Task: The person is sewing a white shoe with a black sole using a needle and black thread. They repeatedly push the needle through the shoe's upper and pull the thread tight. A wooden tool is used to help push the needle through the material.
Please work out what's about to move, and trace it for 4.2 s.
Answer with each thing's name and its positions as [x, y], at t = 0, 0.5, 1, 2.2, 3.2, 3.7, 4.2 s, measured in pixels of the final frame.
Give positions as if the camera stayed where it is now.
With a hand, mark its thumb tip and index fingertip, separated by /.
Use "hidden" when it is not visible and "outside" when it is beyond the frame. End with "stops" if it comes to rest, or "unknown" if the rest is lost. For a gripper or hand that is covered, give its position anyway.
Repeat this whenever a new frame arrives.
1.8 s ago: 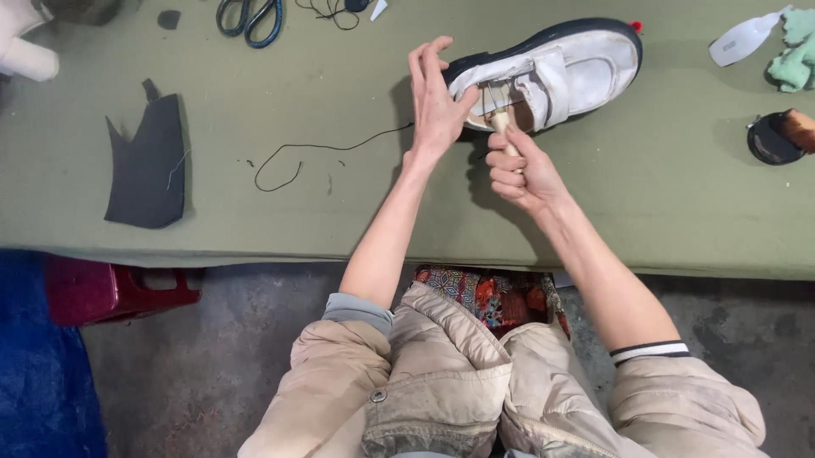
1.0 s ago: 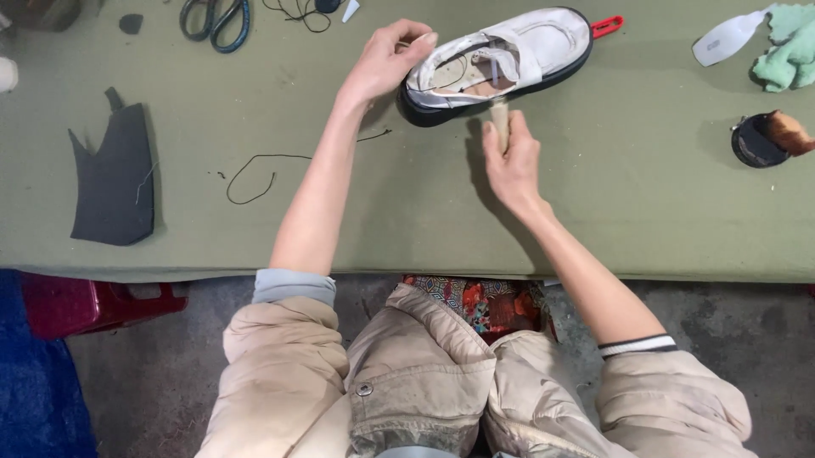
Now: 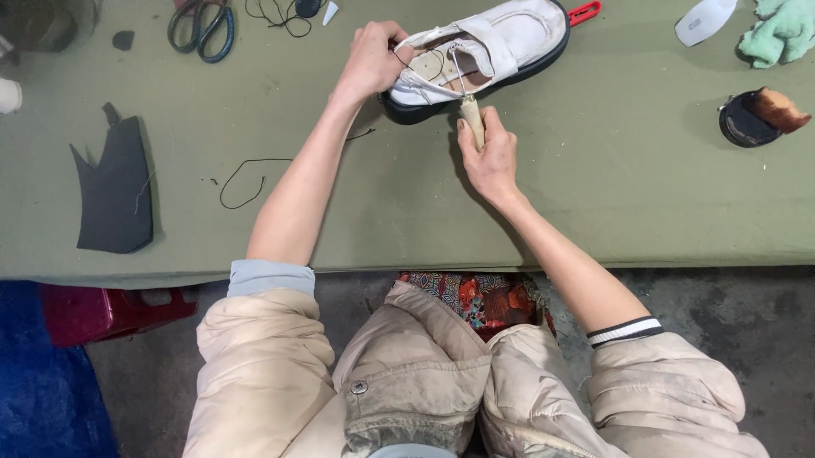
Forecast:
white shoe with black sole: [476, 57] [479, 68] [480, 97] [479, 113] [473, 108] stops
wooden-handled sewing awl: [470, 109] [496, 109] [478, 143] [474, 79] [472, 79] [469, 75] [468, 70]
black sewing thread: [420, 66] [435, 89] hidden [418, 109] [387, 99] [384, 99] [395, 116]
left hand: [405, 50]/[409, 51] [409, 78]/[410, 76] [429, 149]/[424, 132] [412, 106]/[407, 116] [354, 93]/[363, 103] [393, 107]/[386, 102] [401, 130]/[409, 112]
right hand: [464, 123]/[477, 133] [484, 117]/[496, 136] [463, 142]/[474, 158] [477, 93]/[488, 88] [476, 91]/[485, 86] [474, 90]/[481, 72] [476, 87]/[481, 67]

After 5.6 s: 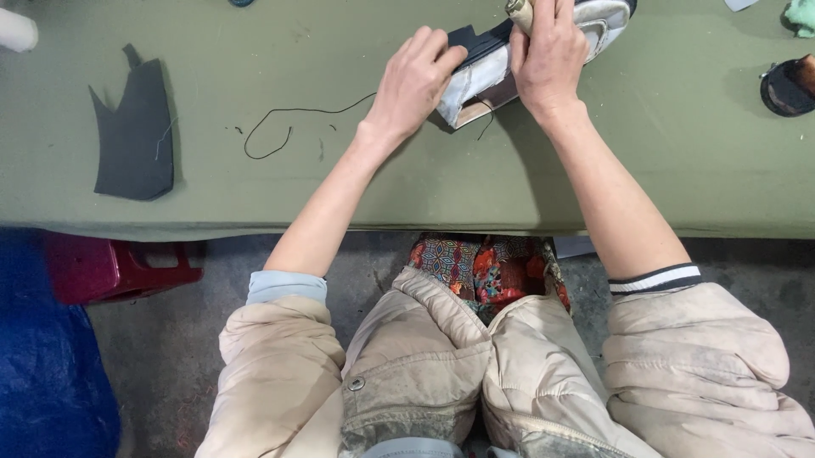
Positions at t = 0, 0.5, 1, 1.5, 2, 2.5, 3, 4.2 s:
white shoe with black sole: [525, 51] [524, 51] [520, 41] [511, 17] [508, 13] [508, 8] [511, 3] outside
wooden-handled sewing awl: [518, 11] [518, 10] [520, 0] [547, 9] [493, 25] [482, 17] [468, 14] [457, 15]
black sewing thread: [451, 51] [455, 41] [459, 31] [463, 23] [463, 23] [463, 23] hidden hidden
left hand: [439, 59]/[452, 57] [477, 104]/[462, 51] [452, 86]/[461, 36] [436, 20]/[442, 9] [440, 7]/[441, 9] [438, 7]/[440, 11] [435, 5]/[435, 14] [430, 12]/[429, 11]
right hand: [526, 29]/[535, 9] [525, 23]/[535, 3] [522, 11]/[535, 8] [541, 26]/[547, 4] [498, 36]/[488, 15] [497, 24]/[498, 31] [469, 9]/[481, 13] [457, 12]/[467, 6]

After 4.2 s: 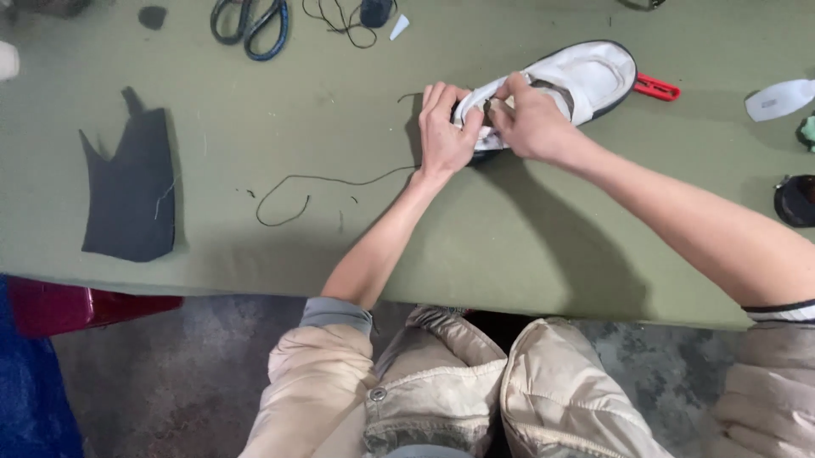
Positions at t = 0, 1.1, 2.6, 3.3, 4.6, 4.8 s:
white shoe with black sole: [545, 95] [596, 153] [594, 158] [585, 156] [579, 154] [577, 152]
wooden-handled sewing awl: [494, 109] [539, 194] [536, 199] [542, 201] [535, 198] [533, 196]
black sewing thread: hidden [511, 151] [512, 148] [501, 130] [514, 143] [512, 142]
left hand: [470, 109]/[468, 107] [525, 163]/[525, 160] [518, 154]/[517, 159] [512, 128]/[500, 133] [499, 142]/[500, 151] [497, 144]/[498, 151]
right hand: [495, 108]/[504, 102] [537, 199]/[544, 193] [530, 200]/[544, 199] [535, 204]/[547, 206] [524, 204]/[548, 203] [520, 203]/[543, 200]

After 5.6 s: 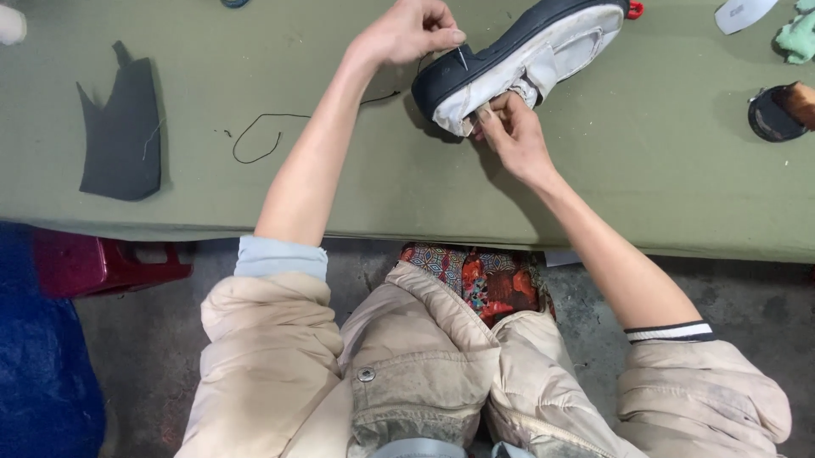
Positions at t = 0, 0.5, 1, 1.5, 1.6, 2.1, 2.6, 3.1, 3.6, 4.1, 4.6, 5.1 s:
white shoe with black sole: [522, 61] [529, 62] [524, 65] [521, 64] [524, 57] [524, 37] [519, 35] stops
wooden-handled sewing awl: [488, 114] [493, 117] [487, 117] [484, 115] [484, 111] [477, 89] [465, 62] [463, 60] [462, 64] [466, 66] stops
black sewing thread: [456, 46] [478, 53] [450, 59] hidden hidden hidden [450, 8] [450, 8] [450, 8] [450, 8] [450, 8] [459, 29]
left hand: [462, 37]/[449, 44] [464, 52]/[452, 55] [437, 69]/[446, 63] [456, 100]/[455, 60] [476, 117]/[452, 56] [457, 83]/[441, 41] [447, 57]/[439, 11] [443, 56]/[439, 11] [440, 53]/[440, 10] [447, 56]/[440, 10] [442, 51]/[440, 9] [442, 50]/[440, 10]
right hand: [482, 111]/[488, 118] [484, 113]/[490, 121] [479, 117]/[489, 115] [481, 114]/[487, 118] [480, 112]/[486, 118] [475, 93]/[484, 99] [464, 66]/[474, 75] [464, 67]/[467, 80] [472, 66]/[450, 76] [469, 78]/[470, 84] [470, 78]/[472, 83] [473, 73]/[475, 90]

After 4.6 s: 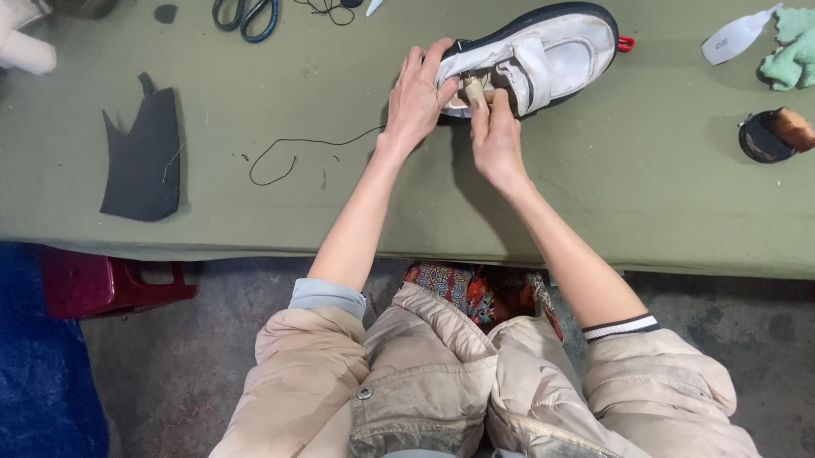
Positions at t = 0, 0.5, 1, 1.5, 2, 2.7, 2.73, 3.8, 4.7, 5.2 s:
white shoe with black sole: [526, 62] [526, 62] [526, 63] [526, 65] [519, 55] [498, 99] stops
wooden-handled sewing awl: [475, 92] [476, 96] [478, 99] [480, 105] [491, 113] [485, 141] [485, 141] [483, 133] [483, 142] [478, 139]
black sewing thread: [463, 45] [470, 62] [476, 79] [475, 80] [478, 70] [460, 115] [460, 115] [460, 104] stops
left hand: [451, 81]/[450, 43] [452, 79]/[450, 44] [454, 73]/[452, 43] [453, 76]/[452, 43] [450, 64]/[448, 33] [439, 98]/[433, 109] [439, 97]/[433, 108] [445, 96]/[448, 95] stops
right hand: [479, 104]/[480, 110] [481, 100]/[483, 116] [487, 100]/[471, 112] [484, 108]/[489, 125] [497, 115]/[489, 127] [490, 143]/[495, 150] [491, 143]/[495, 150] [481, 141]/[501, 140] [493, 145]/[493, 159] [479, 150]/[489, 142]

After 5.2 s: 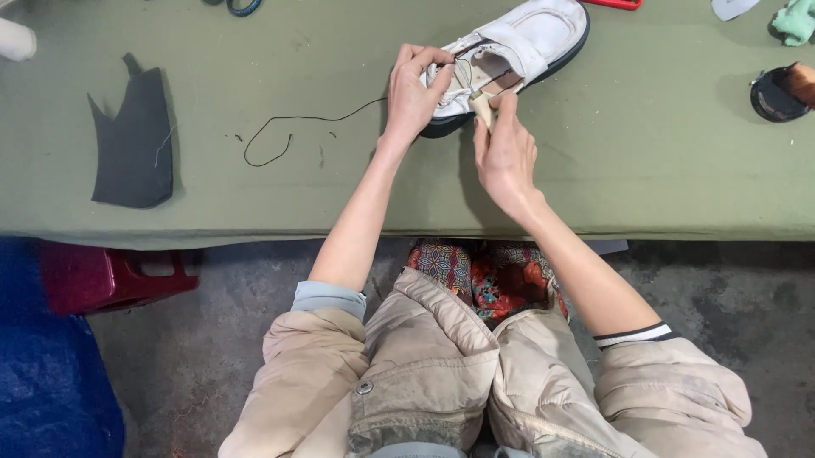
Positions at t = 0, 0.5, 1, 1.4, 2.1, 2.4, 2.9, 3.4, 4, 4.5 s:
wooden-handled sewing awl: [481, 107] [486, 106] [482, 104] [488, 108] [485, 106] [483, 102] [480, 96] [477, 98] [497, 94] [591, 74]
right hand: [483, 119]/[493, 110] [492, 119]/[499, 106] [490, 109]/[490, 109] [502, 103]/[478, 114] [501, 96]/[492, 119] [500, 98]/[496, 117] [485, 104]/[497, 105] [480, 107]/[494, 107] [509, 102]/[511, 100] [580, 81]/[596, 55]

